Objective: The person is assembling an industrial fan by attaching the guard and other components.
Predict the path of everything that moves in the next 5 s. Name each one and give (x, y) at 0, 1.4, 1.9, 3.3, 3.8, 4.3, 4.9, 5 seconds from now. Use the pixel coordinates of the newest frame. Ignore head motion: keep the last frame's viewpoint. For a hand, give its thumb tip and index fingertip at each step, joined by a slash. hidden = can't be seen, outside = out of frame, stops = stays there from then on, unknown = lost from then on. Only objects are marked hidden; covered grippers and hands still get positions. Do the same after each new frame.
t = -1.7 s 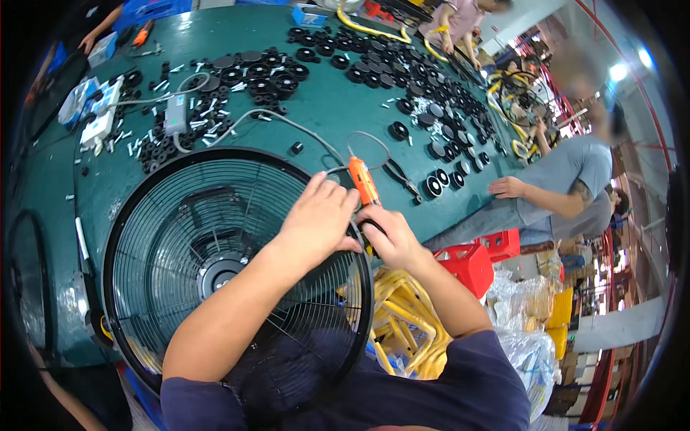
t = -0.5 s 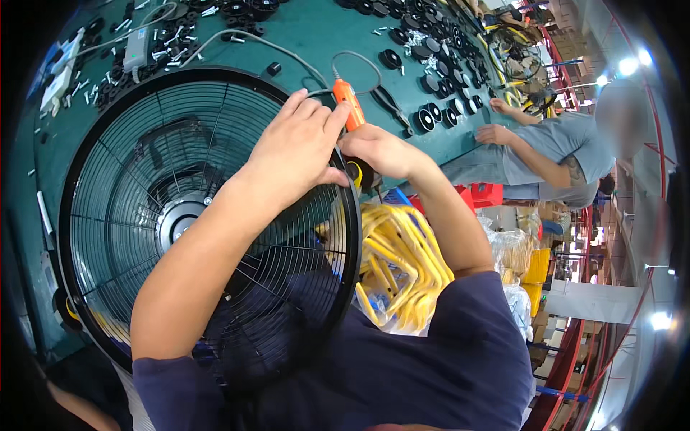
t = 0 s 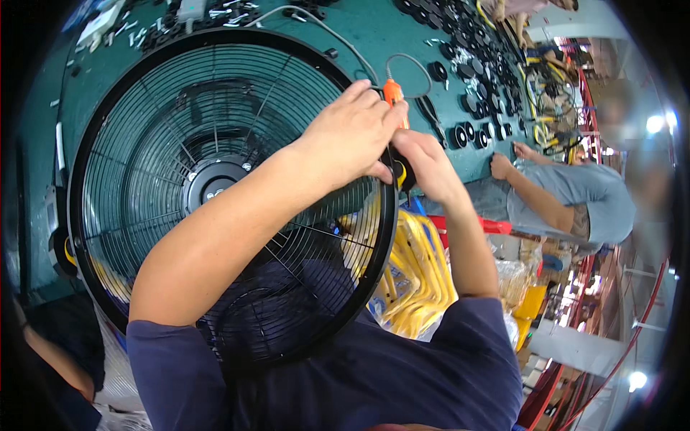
black plastic knob: (59, 252) (59, 252) hidden (59, 235) stops
black plastic knob: (405, 170) (414, 165) (411, 151) (412, 168) (414, 161) stops
left hand: (383, 168)/(403, 104) (390, 170)/(403, 106) (303, 100)/(306, 43) (47, 205)/(68, 219) (41, 201)/(64, 207) (45, 210)/(61, 210) (50, 210)/(64, 207) (55, 226)/(55, 205)
right hand: (405, 144)/(398, 150) (409, 140)/(406, 151) (419, 161)/(405, 138) (408, 141)/(400, 140) (421, 148)/(409, 141) (418, 140)/(407, 131) (411, 137)/(410, 132) (401, 126)/(404, 139)

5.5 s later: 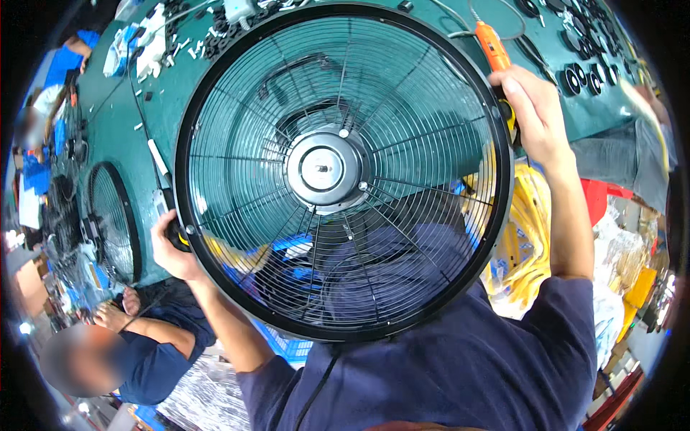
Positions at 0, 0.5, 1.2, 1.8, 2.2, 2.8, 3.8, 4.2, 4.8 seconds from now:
black wire fan guard with motor: (340, 172) (340, 170) (328, 173) (334, 168) (329, 170) (331, 166) (334, 161) (340, 155) (341, 153)
black plastic knob: (176, 234) (176, 226) (179, 232) (176, 237) (177, 234) (182, 233) (172, 229) (170, 213) hidden
black plastic knob: (511, 113) (509, 115) (510, 107) (503, 102) (508, 101) (505, 99) (503, 100) (502, 100) (500, 93)
left hand: (171, 224)/(171, 212) (157, 214)/(175, 204) (177, 224)/(172, 208) (157, 227)/(157, 206) (172, 232)/(166, 212) (179, 226)/(168, 210) (170, 225)/(167, 209) (162, 197)/(174, 199) (167, 200)/(175, 199)
right hand: (508, 84)/(496, 81) (512, 93)/(501, 90) (513, 87)/(500, 84) (511, 89)/(499, 84) (514, 89)/(500, 82) (511, 87)/(498, 80) (491, 90)/(484, 83) (496, 94)/(490, 90) (494, 97)/(487, 87)

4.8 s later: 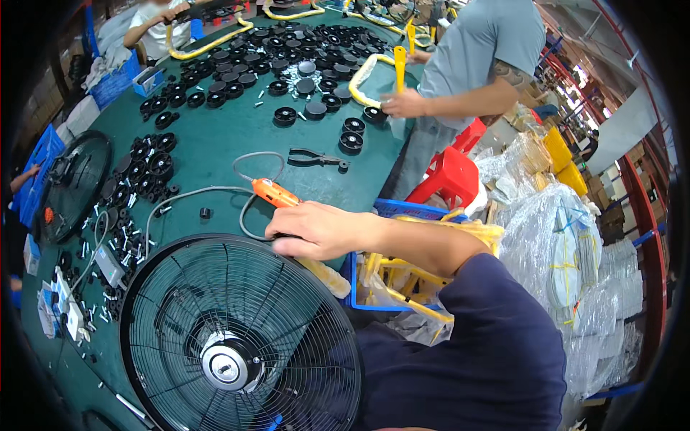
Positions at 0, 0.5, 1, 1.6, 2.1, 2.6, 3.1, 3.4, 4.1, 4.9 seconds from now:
black plastic knob: (285, 237) (294, 242) (289, 239) (293, 236) (293, 233) (293, 232) (296, 228) (295, 233) stops
right hand: (279, 249)/(278, 238) (279, 253)/(271, 242) (277, 244)/(274, 242) (281, 239)/(276, 239) stops

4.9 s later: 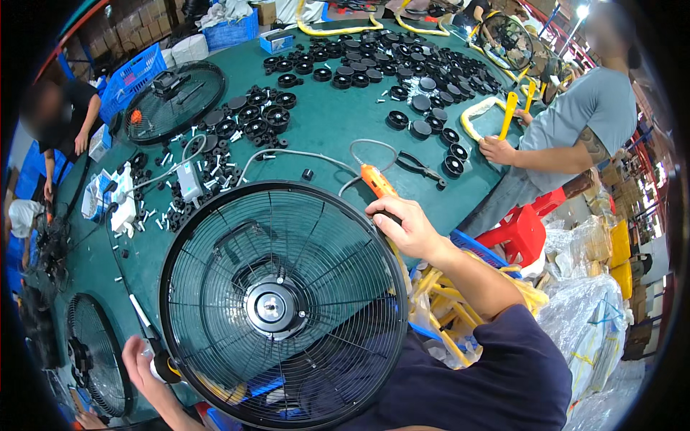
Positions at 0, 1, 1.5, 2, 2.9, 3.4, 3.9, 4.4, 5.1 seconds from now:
black wire fan guard with motor: (280, 305) (281, 305) (283, 302) (271, 308) (275, 306) (274, 305) (288, 293) (276, 304) (278, 300)
black plastic knob: (163, 366) (167, 368) (170, 363) (167, 362) (174, 354) (177, 348) (171, 350) (165, 363) (159, 360)
black plastic knob: (388, 219) (387, 216) (393, 211) (393, 209) (401, 209) (406, 204) (402, 204) (389, 213) (385, 220)
left hand: (145, 356)/(141, 345) (144, 360)/(142, 346) (154, 364)/(158, 348) (154, 361)/(158, 345) (160, 339)/(171, 342) (156, 332)/(166, 336) (152, 338)/(149, 329) (149, 349)/(147, 337) (143, 355)/(155, 345)
right hand: (379, 218)/(372, 212) (377, 217)/(371, 209) (382, 212)/(375, 203) (387, 204)/(378, 196) (394, 203)/(385, 197) (397, 200)/(389, 194) (393, 202)/(385, 197) (384, 214)/(376, 203) (382, 223)/(373, 208)

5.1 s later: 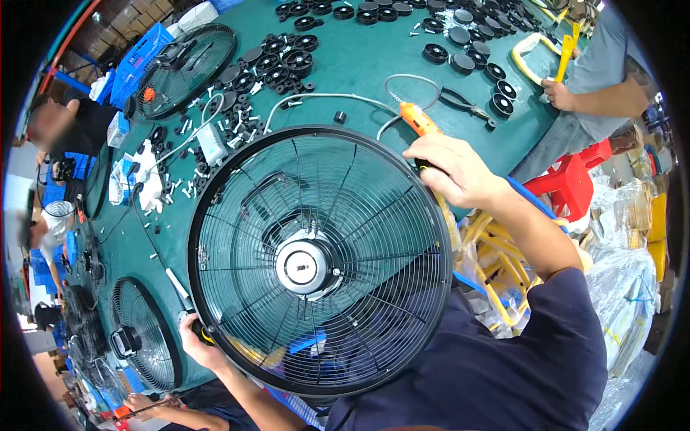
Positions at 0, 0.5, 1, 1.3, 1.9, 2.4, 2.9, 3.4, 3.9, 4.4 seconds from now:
black plastic knob: (429, 167) (426, 161) (428, 156) (433, 161) (426, 163) (424, 156) (426, 166) (431, 164) (439, 153) (438, 152)
left hand: (185, 329)/(196, 317) (186, 331)/(198, 317) (187, 331)/(198, 315) (188, 332)/(200, 316) (188, 332)/(199, 315) (188, 331)/(199, 314) (187, 309)/(205, 318) (179, 324)/(180, 309) (187, 325)/(190, 311) (192, 331)/(194, 313)
right hand: (425, 171)/(415, 153) (426, 164)/(418, 153) (425, 154)/(418, 148) (403, 139)/(414, 153) (406, 141)/(413, 148) (400, 138)/(419, 150) (416, 148)/(407, 148) (405, 143)/(421, 152) (409, 130)/(412, 142) (408, 128)/(411, 144)

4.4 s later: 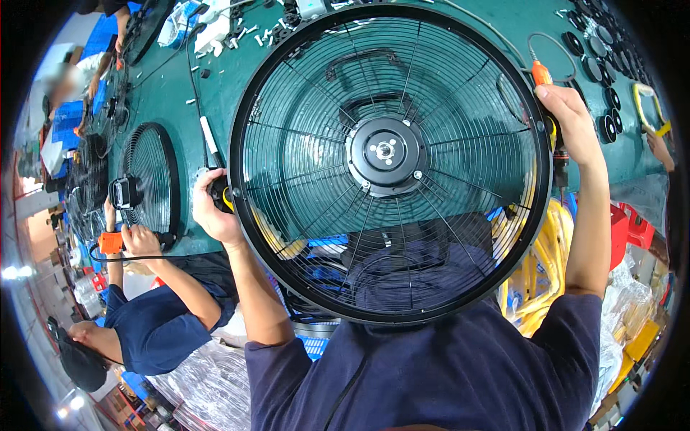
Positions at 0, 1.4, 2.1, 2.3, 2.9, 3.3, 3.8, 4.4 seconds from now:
black plastic knob: (219, 194) (209, 188) (217, 183) (220, 190) (216, 186) (212, 207) (211, 193) (215, 191)
left hand: (205, 189)/(215, 169) (195, 163)/(206, 151) (198, 154)/(217, 158) (197, 182)/(220, 167) (207, 174)/(217, 167) (190, 199)/(204, 183) (183, 180)/(204, 165) (189, 178)/(207, 166)
right hand: (541, 90)/(532, 104) (536, 97)/(529, 113) (539, 98)/(532, 115) (539, 93)/(530, 110) (547, 104)/(541, 100) (539, 102)/(544, 116) stops

